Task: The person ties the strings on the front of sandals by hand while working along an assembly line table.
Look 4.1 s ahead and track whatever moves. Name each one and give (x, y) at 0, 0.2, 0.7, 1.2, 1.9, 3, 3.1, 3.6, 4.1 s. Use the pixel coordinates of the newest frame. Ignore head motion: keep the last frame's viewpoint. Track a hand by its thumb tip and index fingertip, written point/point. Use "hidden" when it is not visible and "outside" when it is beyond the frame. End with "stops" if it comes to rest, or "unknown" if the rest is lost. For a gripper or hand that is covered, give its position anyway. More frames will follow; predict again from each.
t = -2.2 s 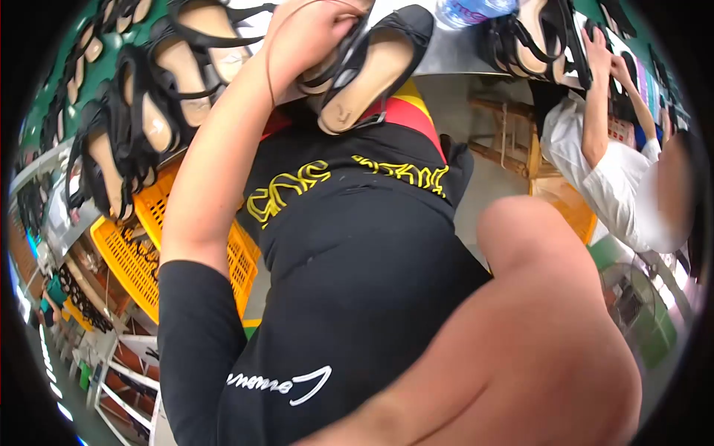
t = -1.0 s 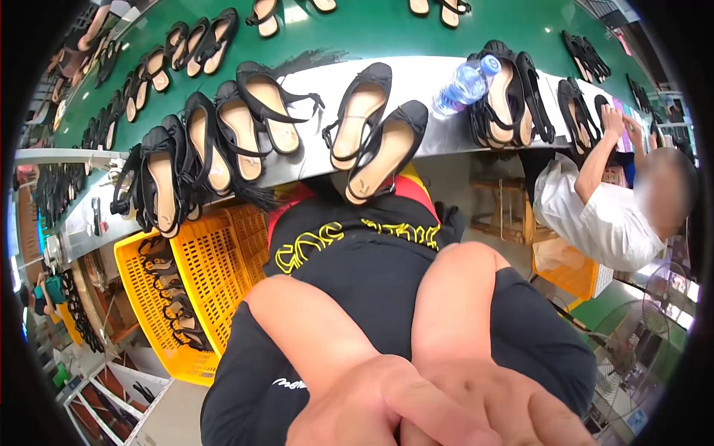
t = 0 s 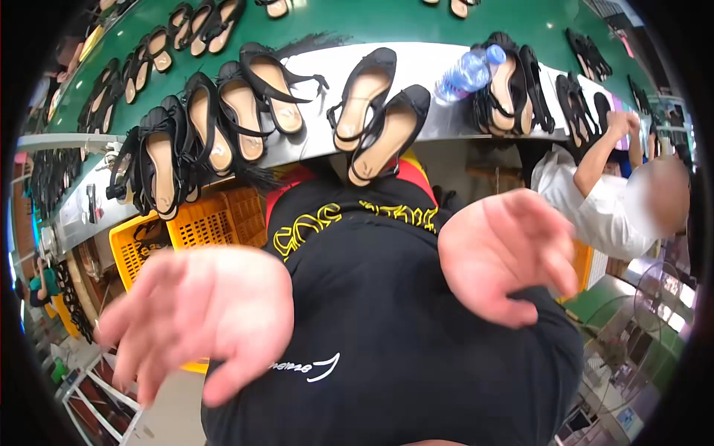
thin black string: (361, 99) (361, 99) (357, 96) (403, 100) (406, 102) (445, 81) (445, 71) (433, 27) (397, 56)
left hand: (205, 415)/(141, 404) (240, 248)/(230, 192) (316, 153)/(313, 139) (330, 151)/(331, 136) (362, 150)/(358, 148) (346, 173)/(340, 174) (343, 181)/(339, 181) (321, 175)/(319, 171) (361, 95)/(358, 90)
right hand: (525, 329)/(568, 287) (474, 203)/(484, 179) (374, 103)/(371, 91) (418, 75)/(408, 84) (416, 103)/(414, 103) (445, 77)/(435, 83) (444, 73)/(435, 74) (427, 48)/(423, 42) (398, 53)/(396, 62)

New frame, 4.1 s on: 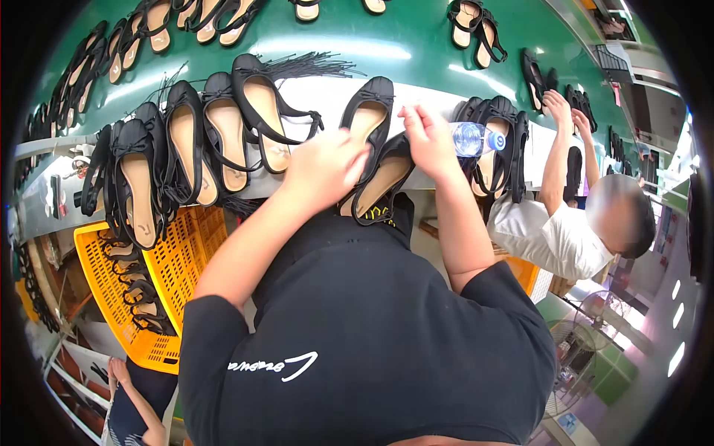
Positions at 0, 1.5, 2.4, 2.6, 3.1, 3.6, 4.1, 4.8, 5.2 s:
black slingback sandal with bow: (366, 123) (359, 142) (361, 144) stops
thin black string: (402, 111) (376, 124) stops
left hand: (361, 157)/(359, 151) (374, 125)/(373, 119) stops
right hand: (405, 112)/(399, 119) (382, 128)/(385, 123) (379, 129)/(384, 127) (380, 128)/(383, 125) (380, 128)/(382, 122) (381, 128)/(382, 123) (380, 127)/(382, 119) (381, 129)/(384, 123) (382, 132)/(388, 124)

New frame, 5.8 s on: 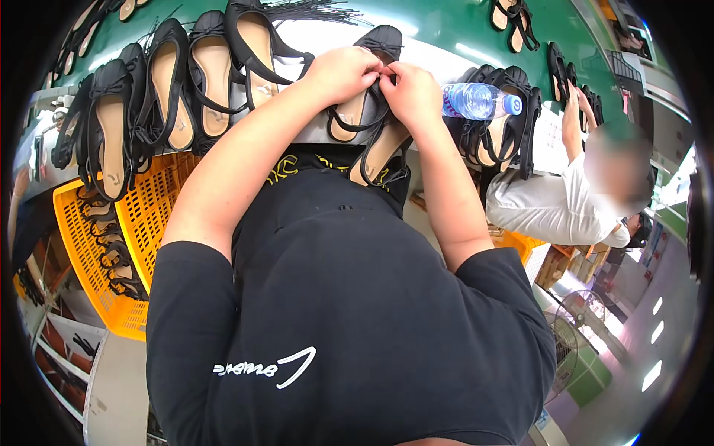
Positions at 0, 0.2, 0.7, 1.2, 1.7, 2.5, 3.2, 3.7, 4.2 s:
black slingback sandal with bow: (360, 95) (361, 94) (360, 93) (361, 92) (363, 88) (370, 82) stops
thin black string: (382, 70) (383, 70) (404, 50) (391, 60) (397, 72) (387, 65) (381, 66) (391, 66) (388, 68)
right hand: (384, 76)/(387, 71) (385, 79)/(388, 74) (408, 57)/(400, 58) (399, 64)/(398, 56) (414, 72)/(418, 70) (402, 65)/(403, 62) (390, 69)/(394, 67) (406, 69)/(409, 65) (404, 74)/(405, 70)

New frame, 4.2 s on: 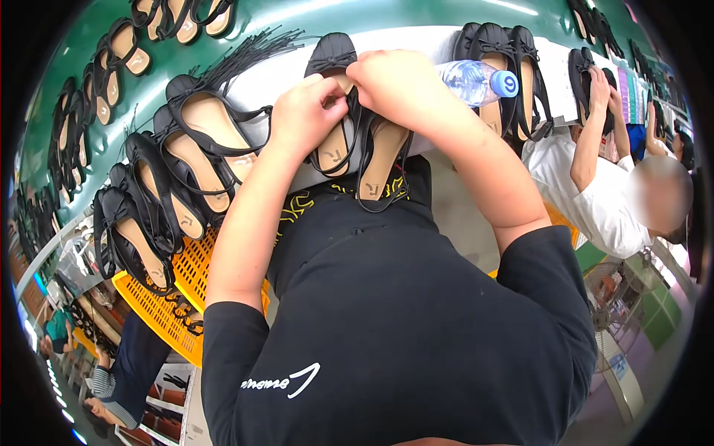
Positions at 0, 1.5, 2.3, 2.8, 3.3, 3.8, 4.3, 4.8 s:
black slingback sandal with bow: (383, 148) (383, 148) (383, 148) (383, 148) (383, 148) (383, 148) (392, 140) (391, 110)
thin black string: (349, 86) (346, 98) (343, 97) (345, 99) (344, 100) (343, 99) (322, 155) (321, 162)
left hand: (339, 99)/(335, 97) (337, 108)/(339, 88) (338, 104)/(338, 95) (340, 104)/(337, 98) (332, 108)/(335, 93) (336, 102)/(328, 99) (301, 205)/(293, 201) (299, 193)/(295, 196)
right hand: (368, 87)/(368, 81) (359, 105)/(367, 101) (350, 101)/(359, 93) (353, 108)/(358, 102) (354, 100)/(361, 100) (354, 99)/(358, 93) (370, 206)/(366, 193) (385, 162)/(375, 144)

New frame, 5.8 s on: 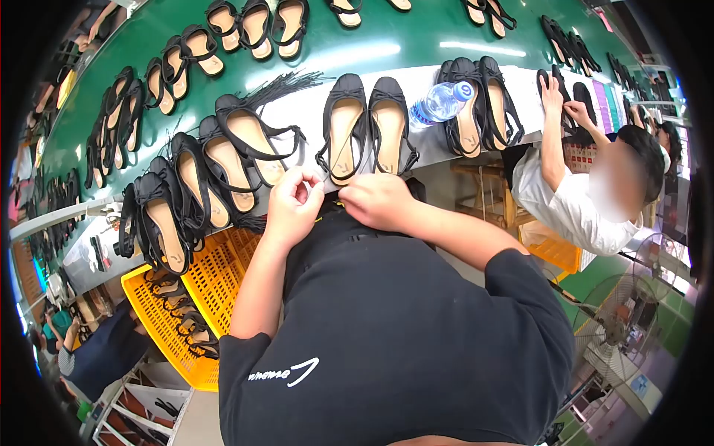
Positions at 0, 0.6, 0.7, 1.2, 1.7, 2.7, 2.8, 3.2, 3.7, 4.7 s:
thin black string: (332, 190) (359, 170) (358, 170) (358, 165) (365, 162) (363, 111) (361, 109) (386, 107) (397, 136) (398, 149)
left hand: (318, 185)/(316, 185) (357, 173)/(351, 170) (356, 179)/(353, 173) (354, 165)/(349, 169) (354, 169)/(348, 164) (359, 118)/(359, 112) (360, 112)/(360, 101) (378, 111)/(388, 109) (384, 141)/(384, 135) (371, 147)/(377, 141)
right hand: (348, 203)/(349, 198) (365, 172)/(369, 166) (365, 175)/(368, 168) (368, 177)/(370, 169) (380, 166)/(377, 155) (361, 133)/(356, 113) (352, 125)/(350, 116) (394, 106)/(385, 107) (410, 135)/(405, 135) (420, 159)/(416, 156)

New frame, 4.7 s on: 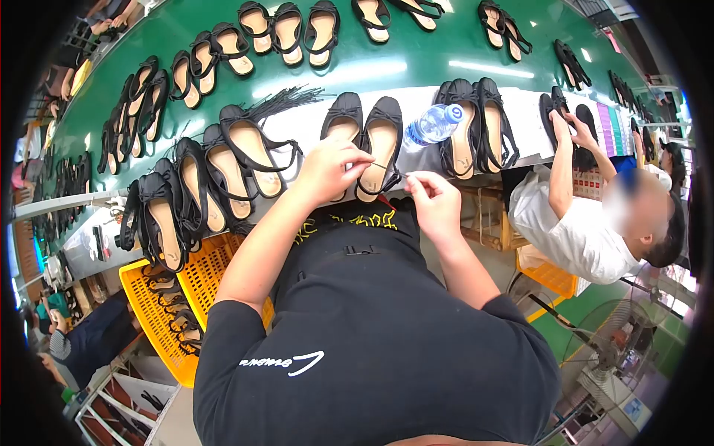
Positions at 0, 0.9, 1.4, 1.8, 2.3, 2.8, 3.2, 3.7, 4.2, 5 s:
thin black string: (388, 168) (377, 174) (378, 170) (380, 167) (367, 167) (352, 187) (333, 168) (332, 168) (336, 165) (344, 155)
left hand: (363, 165)/(368, 160) (356, 173)/(359, 166) (362, 170)/(365, 164) (362, 169)/(361, 163) (348, 180)/(346, 167) (344, 180)/(348, 185) (334, 179)/(333, 181) (332, 176)/(330, 172) (333, 172)/(331, 170) (342, 164)/(339, 162)
right hand: (410, 179)/(407, 176) (395, 183)/(394, 171) (387, 182)/(385, 175) (396, 169)/(397, 172) (382, 182)/(384, 178) (357, 193)/(360, 189) (338, 170)/(340, 164) (333, 164)/(335, 159) (342, 164)/(343, 162) (348, 157)/(344, 157)

